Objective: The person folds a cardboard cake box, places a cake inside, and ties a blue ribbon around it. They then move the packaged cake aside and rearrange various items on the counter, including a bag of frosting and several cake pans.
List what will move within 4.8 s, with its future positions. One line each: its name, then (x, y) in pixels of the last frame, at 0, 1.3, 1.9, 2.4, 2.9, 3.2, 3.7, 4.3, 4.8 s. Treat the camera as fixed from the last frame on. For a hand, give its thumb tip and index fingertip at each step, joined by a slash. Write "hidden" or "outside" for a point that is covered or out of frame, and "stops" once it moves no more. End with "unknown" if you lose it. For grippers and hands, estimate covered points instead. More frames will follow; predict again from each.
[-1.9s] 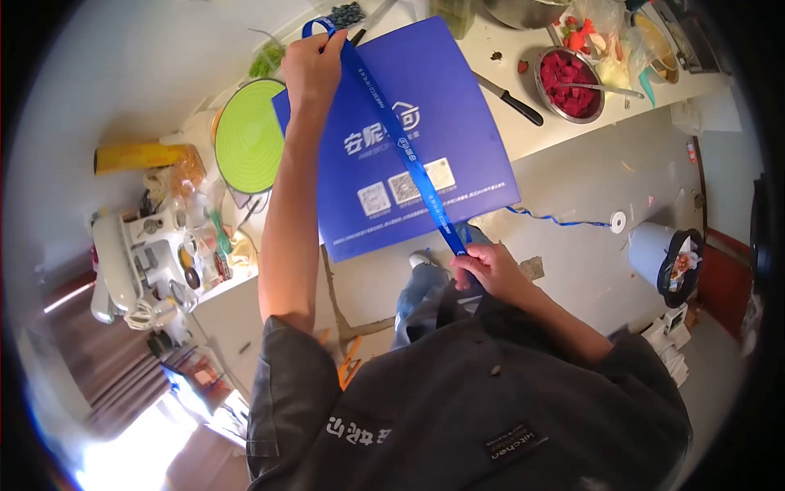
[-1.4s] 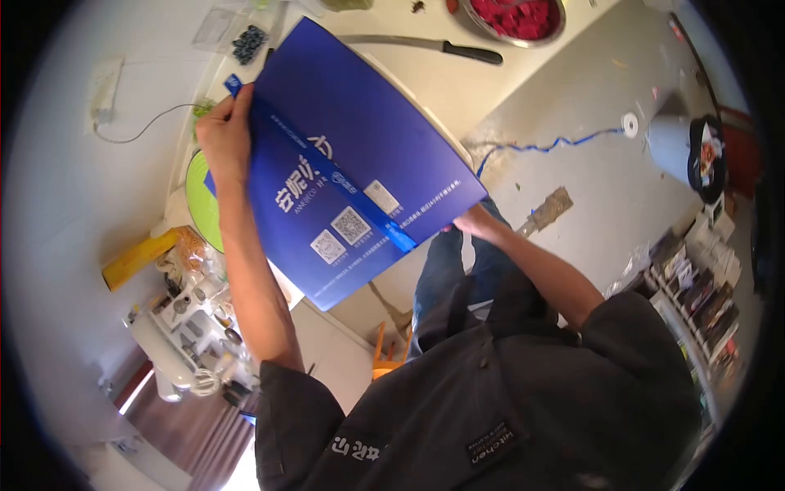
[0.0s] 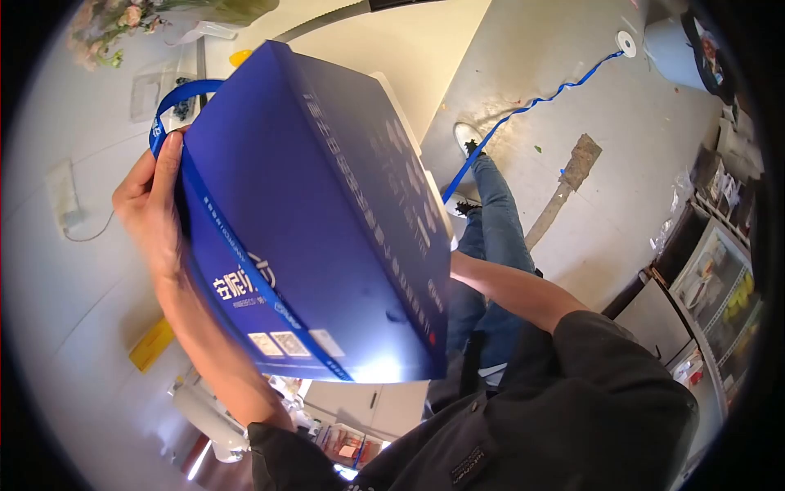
blue cardboard cake box: (313, 227) (253, 244) (235, 233) (212, 216) (226, 225) (219, 254) (274, 264) (302, 240) (324, 219)
blue printed ribbon: (251, 264) (277, 248) (272, 242) (276, 228) (251, 228) (170, 255) (244, 290) (303, 227) (306, 192)
left hand: (172, 137)/(181, 133) (193, 134)/(199, 131) (194, 129)/(197, 135) (194, 129)/(184, 158) (187, 148)/(189, 153) (159, 154)/(165, 165) (174, 139)/(187, 137) (171, 132)/(186, 140) (152, 199)/(166, 195)
right hand: (398, 234)/(391, 231) (488, 63)/(450, 76) (464, 52)/(426, 62) (308, 71)/(298, 75) (253, 85)/(247, 85) (111, 137)/(82, 138) (358, 439)/(328, 436) (403, 281)/(394, 268) (445, 221)/(444, 226)

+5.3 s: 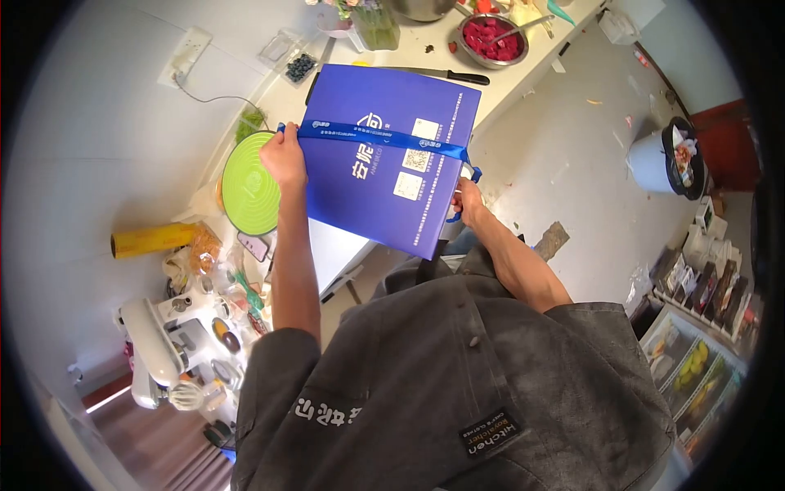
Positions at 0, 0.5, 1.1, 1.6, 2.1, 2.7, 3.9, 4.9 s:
blue cardboard cake box: (386, 157) (387, 155) (389, 153) (388, 153) (386, 148) (369, 147) (387, 149) (387, 158)
blue printed ribbon: (383, 136) (380, 138) (379, 136) (377, 137) (377, 132) (349, 136) (377, 142) (345, 141)
left hand: (291, 123)/(294, 137) (286, 143)/(293, 161) (286, 140)/(291, 162) (284, 142)/(292, 163) (287, 171)/(302, 185) (286, 171)/(302, 190) (348, 62)/(351, 69) (355, 58)/(356, 63)
right hand: (458, 178)/(450, 184) (456, 162)/(447, 170) (456, 167)/(451, 173) (453, 189)/(453, 202) (470, 157)/(463, 166) (396, 112)/(399, 103) (437, 234)/(435, 237) (411, 223)/(409, 219)

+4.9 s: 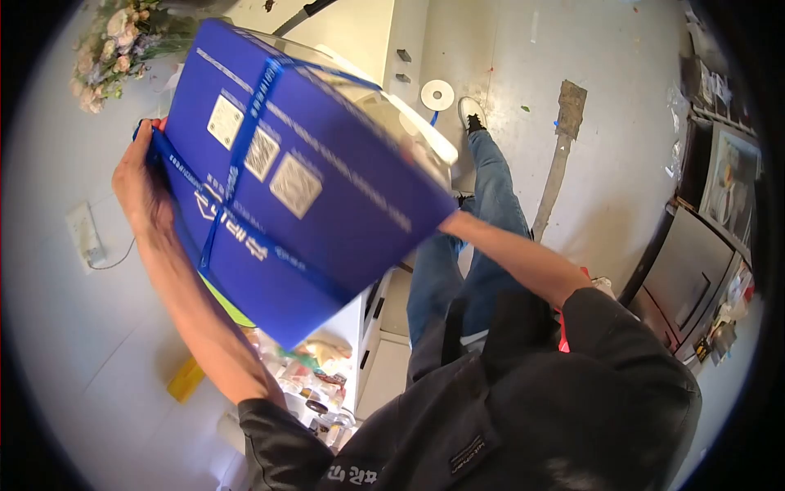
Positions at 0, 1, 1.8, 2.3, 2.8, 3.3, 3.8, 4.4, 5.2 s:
blue cardboard cake box: (294, 178) (294, 211) (295, 197) (298, 201) (305, 207) (322, 154) (325, 145) (311, 151) (275, 201)
blue printed ribbon: (227, 209) (254, 235) (253, 230) (236, 226) (157, 258) (225, 242) (267, 205) (262, 186) (236, 206)
left hand: (147, 122)/(160, 120) (171, 102)/(185, 106) (176, 98)/(186, 101) (166, 103)/(179, 105) (156, 106)/(177, 106) (162, 104)/(180, 107) (165, 101)/(183, 103) (158, 108)/(174, 107) (187, 287)/(170, 300)
right hand: (396, 214)/(390, 210) (396, 19)/(373, 23) (292, 53)/(286, 54) (255, 53)/(251, 53) (53, 223)/(32, 214) (389, 408)/(368, 399) (396, 342)/(395, 334) (239, 309)/(250, 303) (169, 162)/(196, 145)

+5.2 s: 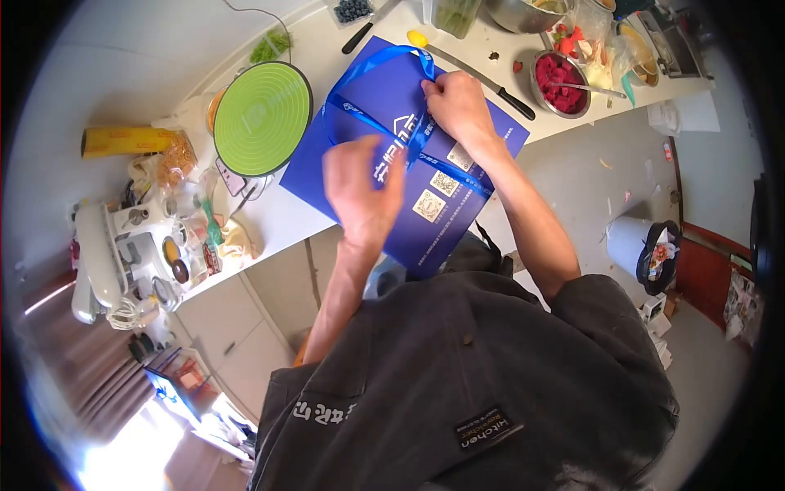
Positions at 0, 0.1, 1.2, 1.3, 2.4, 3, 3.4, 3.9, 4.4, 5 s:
blue printed ribbon: (415, 141) (417, 141) (428, 141) (434, 141) (407, 134) (411, 136) (394, 141) (387, 113) (367, 105) (401, 123)
left hand: (390, 149)/(370, 137) (416, 152)/(405, 136) (413, 143)/(408, 152) (412, 142)/(409, 151) (411, 156)/(406, 151) (409, 153)/(402, 147) (393, 127)/(399, 145) (406, 117)/(414, 132) (403, 120)/(407, 128) (390, 97)/(394, 107)
right hand: (427, 81)/(439, 97) (427, 81)/(439, 96) (480, 97)/(461, 111) (486, 147)/(468, 160) (398, 113)/(422, 121) (396, 76)/(390, 67) (388, 63)/(378, 40) (404, 130)/(416, 141) (406, 111)/(414, 134) (424, 126)/(406, 119)

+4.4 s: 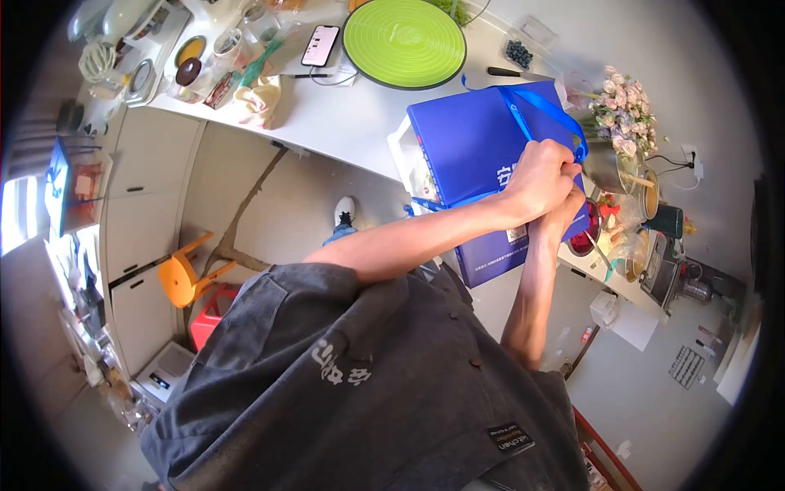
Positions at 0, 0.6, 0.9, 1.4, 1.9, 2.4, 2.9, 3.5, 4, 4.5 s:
blue printed ribbon: (546, 135) (535, 162) (548, 173) (536, 172) (543, 178) (540, 170) (542, 183) (547, 177) stops
left hand: (570, 169)/(562, 173) (552, 144)/(545, 150) (555, 141)/(555, 151) (552, 134)/(552, 142) (550, 164)/(548, 168) (539, 162)/(541, 170) (543, 179)/(548, 178) (549, 162)/(556, 169) stops
right hand: (554, 161)/(538, 175) (540, 176)/(535, 162) (570, 193)/(574, 173) (553, 175)/(550, 159) (568, 169)/(561, 162) (569, 148)/(592, 125) (556, 189)/(554, 179) (559, 176)/(559, 169) (555, 182)/(550, 165) (575, 183)/(570, 173)

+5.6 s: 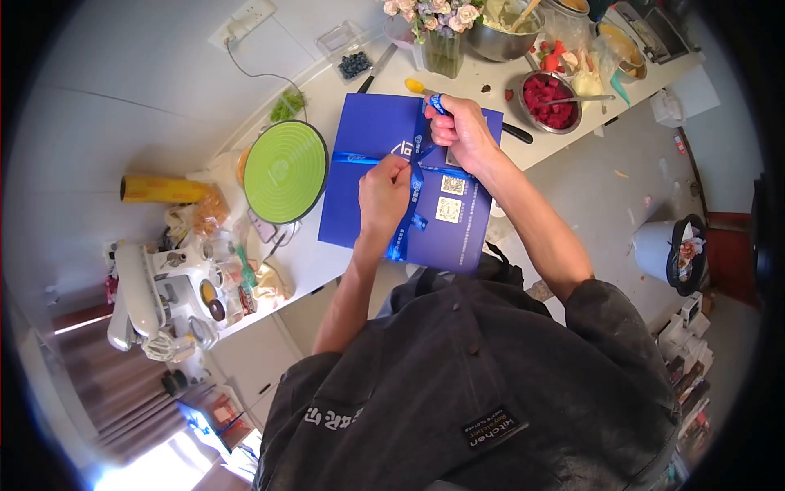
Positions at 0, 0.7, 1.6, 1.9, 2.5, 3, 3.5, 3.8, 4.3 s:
left hand: (405, 167)/(403, 169) (414, 149)/(410, 159) (412, 175)/(409, 160) (400, 165)/(401, 156) (392, 150)/(396, 165) (388, 131)/(394, 139) (393, 143)/(390, 155) (400, 142)/(396, 155) (371, 164)/(378, 176)
right hand: (433, 98)/(425, 108) (414, 124)/(417, 102) (413, 148)/(413, 139) (406, 149)/(401, 141) (404, 174)/(413, 174) (450, 190)/(446, 185) (405, 142)/(400, 134) (415, 146)/(409, 136) (425, 114)/(420, 105)

